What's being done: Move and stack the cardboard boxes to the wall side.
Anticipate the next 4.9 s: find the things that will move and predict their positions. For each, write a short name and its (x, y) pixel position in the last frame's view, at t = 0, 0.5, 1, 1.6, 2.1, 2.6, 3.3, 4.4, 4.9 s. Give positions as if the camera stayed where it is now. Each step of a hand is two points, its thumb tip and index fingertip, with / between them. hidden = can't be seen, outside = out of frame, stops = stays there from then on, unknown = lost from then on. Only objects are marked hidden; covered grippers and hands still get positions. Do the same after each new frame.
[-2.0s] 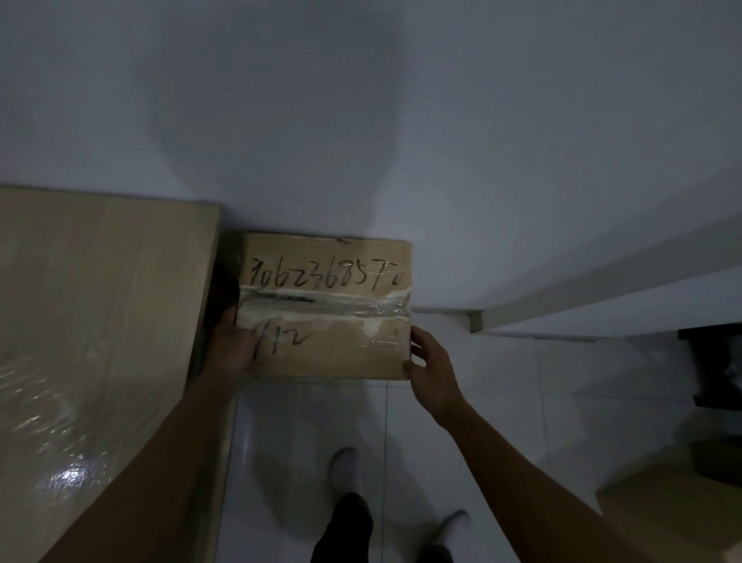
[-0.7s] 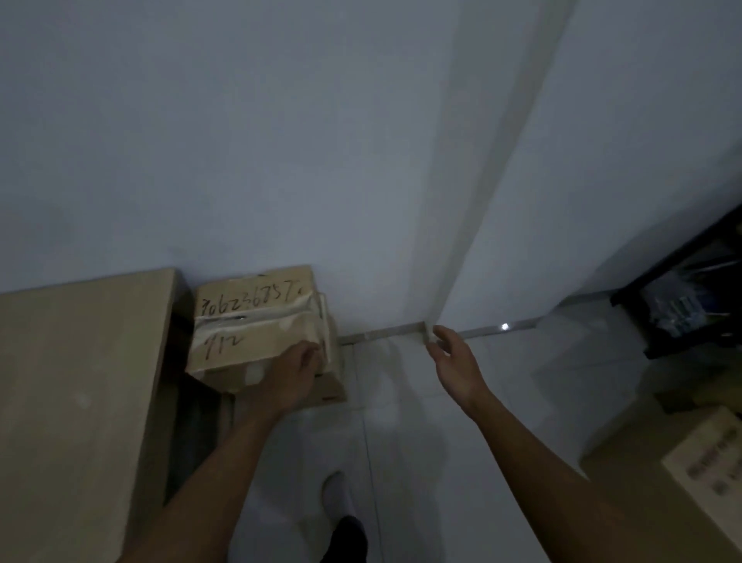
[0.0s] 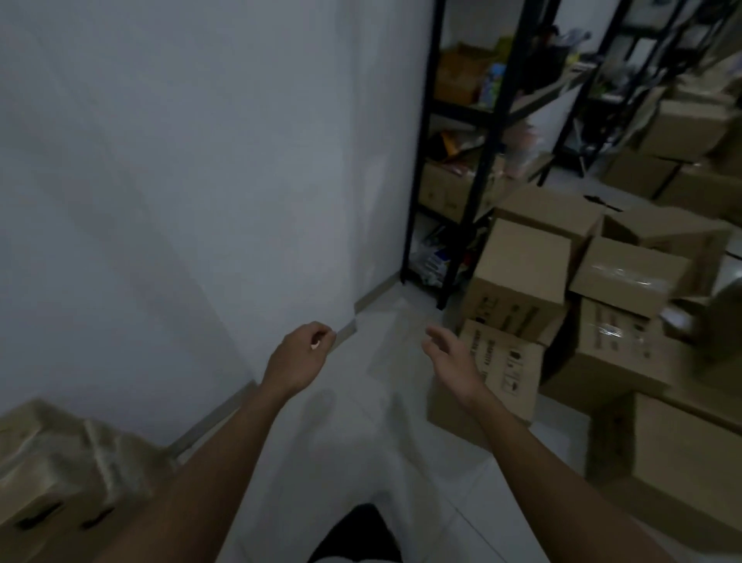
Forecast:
small PICO cardboard box: (630, 276) (630, 276) (630, 276) (630, 276) (629, 273) (627, 278) (642, 280) (548, 300) (404, 331)
left hand: (333, 332)/(335, 337) (449, 272)/(447, 280) (520, 233)/(520, 240) (604, 247)/(607, 249) (606, 239)/(587, 243) (611, 231)/(591, 242) (633, 229)/(624, 245) (564, 343)/(527, 317) (405, 414)/(372, 379)
right hand: (427, 339)/(427, 327) (535, 284)/(530, 279) (599, 261)/(594, 261) (652, 253)/(646, 260) (686, 271)/(685, 272) (681, 272)/(675, 270) (721, 280)/(708, 277) (632, 257)/(612, 264) (460, 251)/(441, 278)

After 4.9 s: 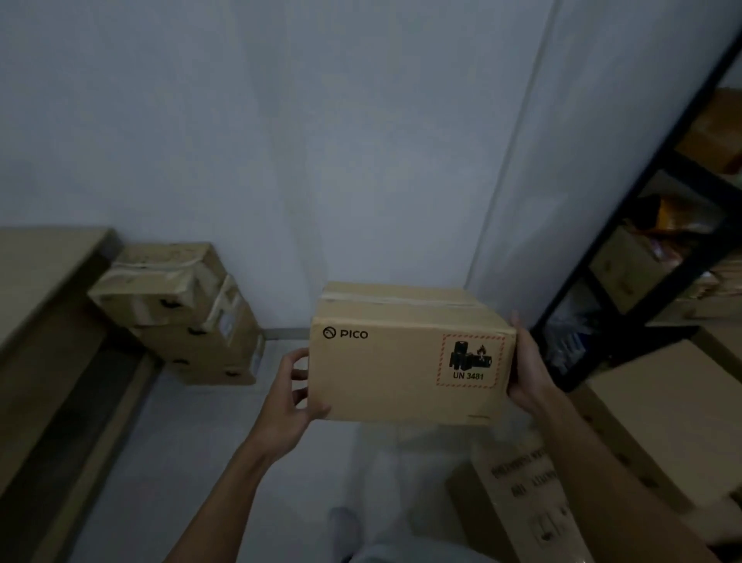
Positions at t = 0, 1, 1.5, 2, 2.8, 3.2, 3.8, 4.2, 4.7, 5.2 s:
small PICO cardboard box: (410, 354) (206, 266) (181, 270) (183, 279) (174, 272) stops
brown cardboard box printed QUANTITY: 100: (516, 505) (516, 505) (516, 505) (516, 505) (516, 505) (516, 505) (516, 505) (516, 505) (516, 505) (524, 484)
left hand: (329, 408)/(317, 354) (69, 236)/(79, 248) (56, 244)/(63, 247) (59, 248)/(65, 252) (80, 230)/(79, 222) (157, 252)/(160, 253) (297, 342)/(303, 342) (431, 348)/(437, 350) (496, 429)/(500, 432) (559, 535)/(537, 485)
right hand: (510, 315)/(473, 329) (203, 236)/(209, 237) (168, 234)/(176, 230) (166, 245)/(175, 239) (177, 227)/(195, 225) (241, 272)/(255, 270) (400, 417)/(396, 412) (533, 436)/(525, 429) (598, 511)/(605, 515) (583, 525)/(597, 520)

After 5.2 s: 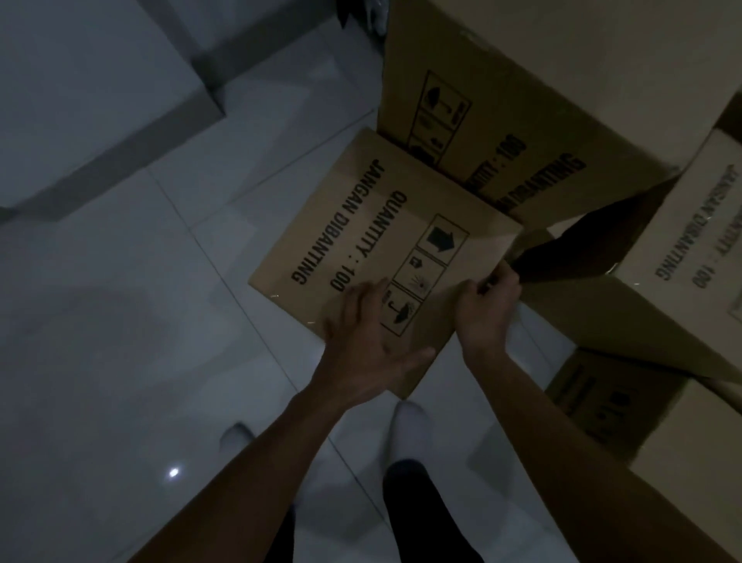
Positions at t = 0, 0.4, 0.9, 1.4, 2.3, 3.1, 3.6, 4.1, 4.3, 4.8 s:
brown cardboard box printed QUANTITY: 100: (385, 262) (326, 234) (292, 239) (219, 275) (51, 300) outside outside stops
left hand: (436, 350)/(388, 277) (364, 340)/(305, 248) (183, 326)/(144, 248) (15, 386)/outside outside outside outside outside outside outside
right hand: (470, 284)/(488, 262) (431, 251)/(434, 232) (359, 264)/(377, 264) (215, 249)/(228, 242) outside outside outside outside outside (344, 169)/(360, 179)

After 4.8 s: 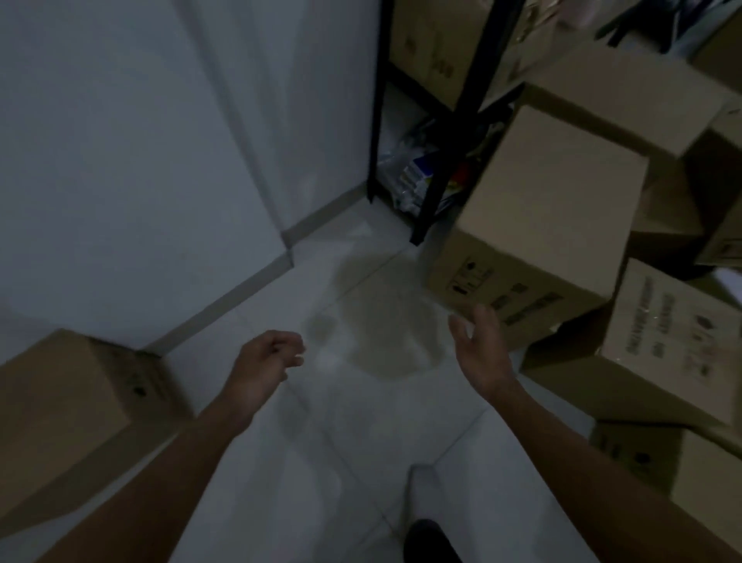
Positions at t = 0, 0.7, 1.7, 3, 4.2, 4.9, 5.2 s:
brown cardboard box with dark flap seam: (543, 226) (553, 208) (559, 217) (402, 288) outside outside outside
left hand: (295, 348)/(303, 345) (501, 218)/(467, 208) (575, 192)/(482, 162) (309, 293)/(260, 263) outside outside outside
right hand: (454, 316)/(457, 319) (612, 247)/(619, 239) (590, 223)/(616, 204) (498, 237)/(512, 219) outside outside outside

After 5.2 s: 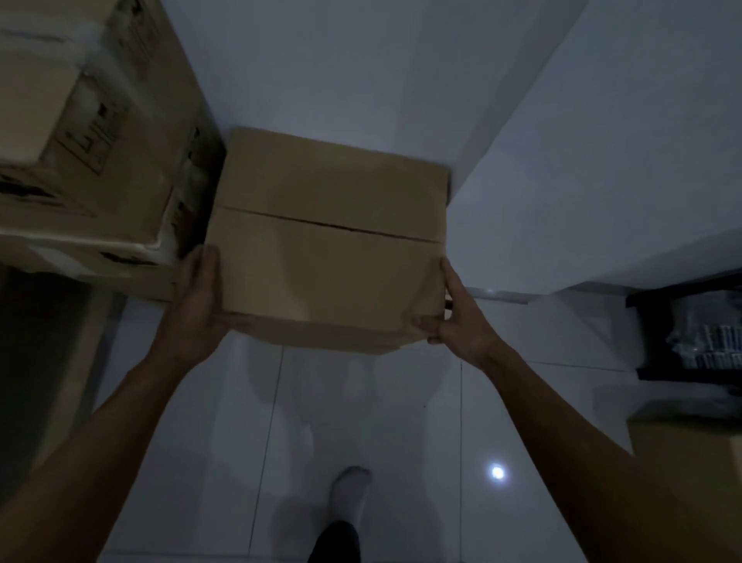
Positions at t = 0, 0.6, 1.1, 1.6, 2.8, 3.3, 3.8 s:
brown cardboard box with dark flap seam: (330, 238) (326, 245) (322, 278) (322, 278) hidden hidden hidden
left hand: (253, 319)/(212, 248) (253, 322)/(251, 275) (375, 510)/(358, 476) unknown
right hand: (413, 320)/(443, 260) (420, 335)/(441, 289) outside/(721, 528) unknown

